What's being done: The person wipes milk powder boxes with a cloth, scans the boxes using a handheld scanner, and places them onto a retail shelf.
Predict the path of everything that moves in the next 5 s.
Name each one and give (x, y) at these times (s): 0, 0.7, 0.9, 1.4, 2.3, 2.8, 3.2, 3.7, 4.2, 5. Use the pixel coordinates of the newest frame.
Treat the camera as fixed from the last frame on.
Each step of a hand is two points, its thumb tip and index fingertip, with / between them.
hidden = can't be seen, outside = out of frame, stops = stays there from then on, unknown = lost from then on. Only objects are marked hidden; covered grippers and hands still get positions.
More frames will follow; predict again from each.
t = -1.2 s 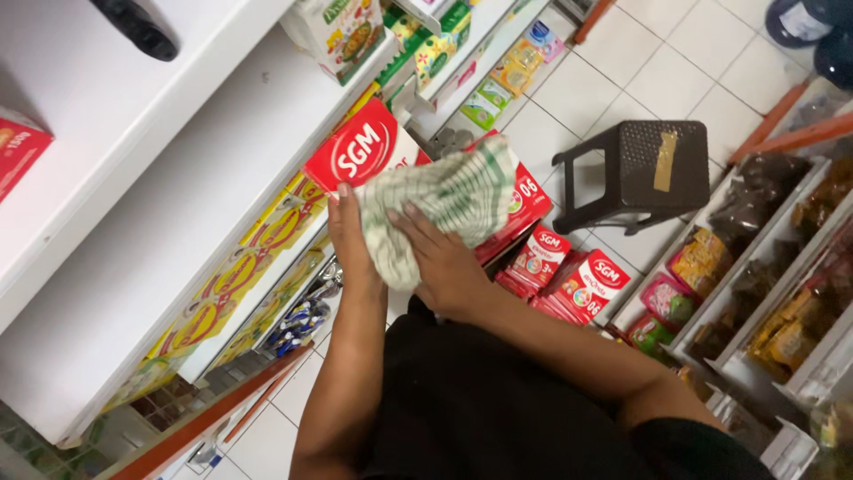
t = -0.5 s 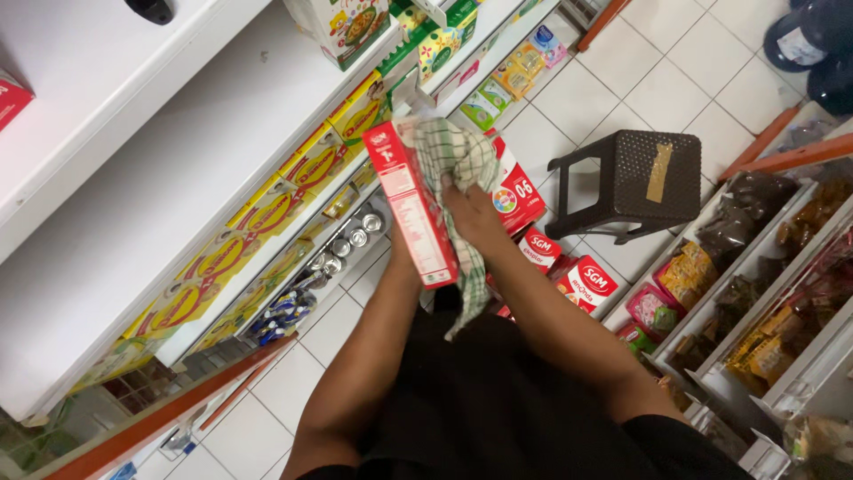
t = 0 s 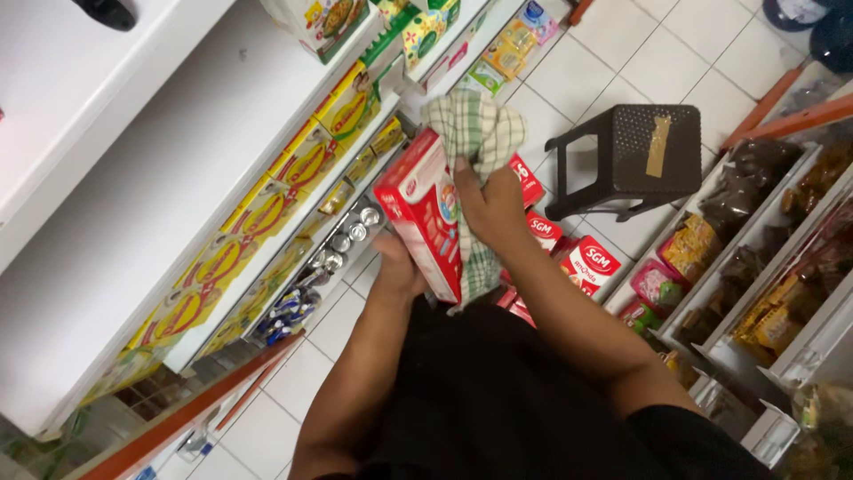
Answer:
red SGM Eksplor 1+ milk powder box: (425, 216) (444, 272) (454, 285) (364, 186) (318, 271) (223, 317) (196, 336) (226, 317) (211, 338) (197, 365)
green and white checked cloth: (476, 153) (467, 206) (449, 191) (460, 248) (475, 250) stops
black handheld barcode scanner: (107, 12) (107, 12) (107, 12) (107, 12) hidden hidden hidden (328, 257) (386, 306) (344, 372)
left hand: (419, 237)/(439, 184) (421, 232)/(429, 209) (433, 232)/(441, 226) (319, 192)/(342, 169) (278, 259)/(307, 220) (207, 340)/(196, 320) (177, 361)/(168, 338) (206, 332)/(193, 315) (170, 382)/(190, 344) (160, 395)/(190, 359)
right hand: (460, 166)/(465, 185) (484, 214)/(464, 200) (459, 184)/(441, 188) (450, 225)/(433, 221) (359, 290)/(348, 274) (214, 150)/(207, 101) unknown

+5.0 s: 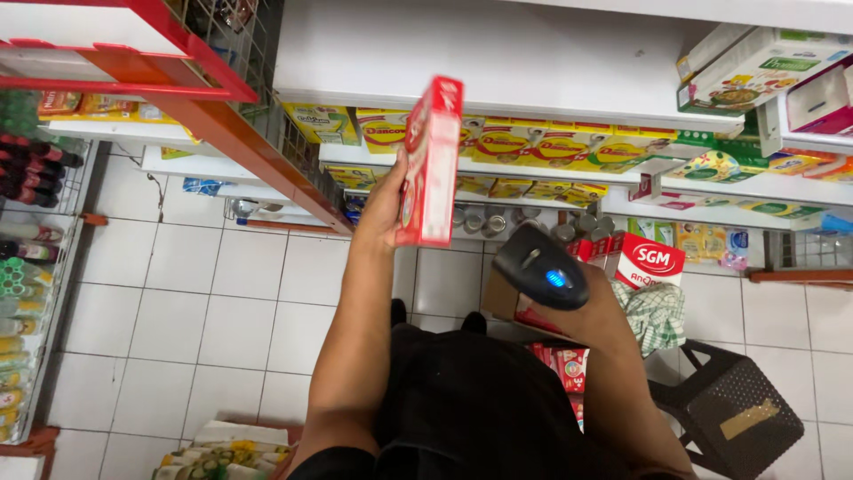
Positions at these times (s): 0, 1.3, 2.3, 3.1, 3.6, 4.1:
red SGM Eksplor 1+ milk powder box: (431, 164) (414, 181) (494, 111) outside outside outside
black handheld barcode scanner: (541, 269) (595, 159) (605, 41) (614, 61) (614, 61) hidden
left hand: (399, 152)/(428, 156) (391, 171)/(408, 171) (472, 116)/(447, 90) outside outside (589, 13)/outside
right hand: (528, 303)/(536, 271) (579, 171)/(586, 163) (590, 37)/(612, 21) outside outside outside

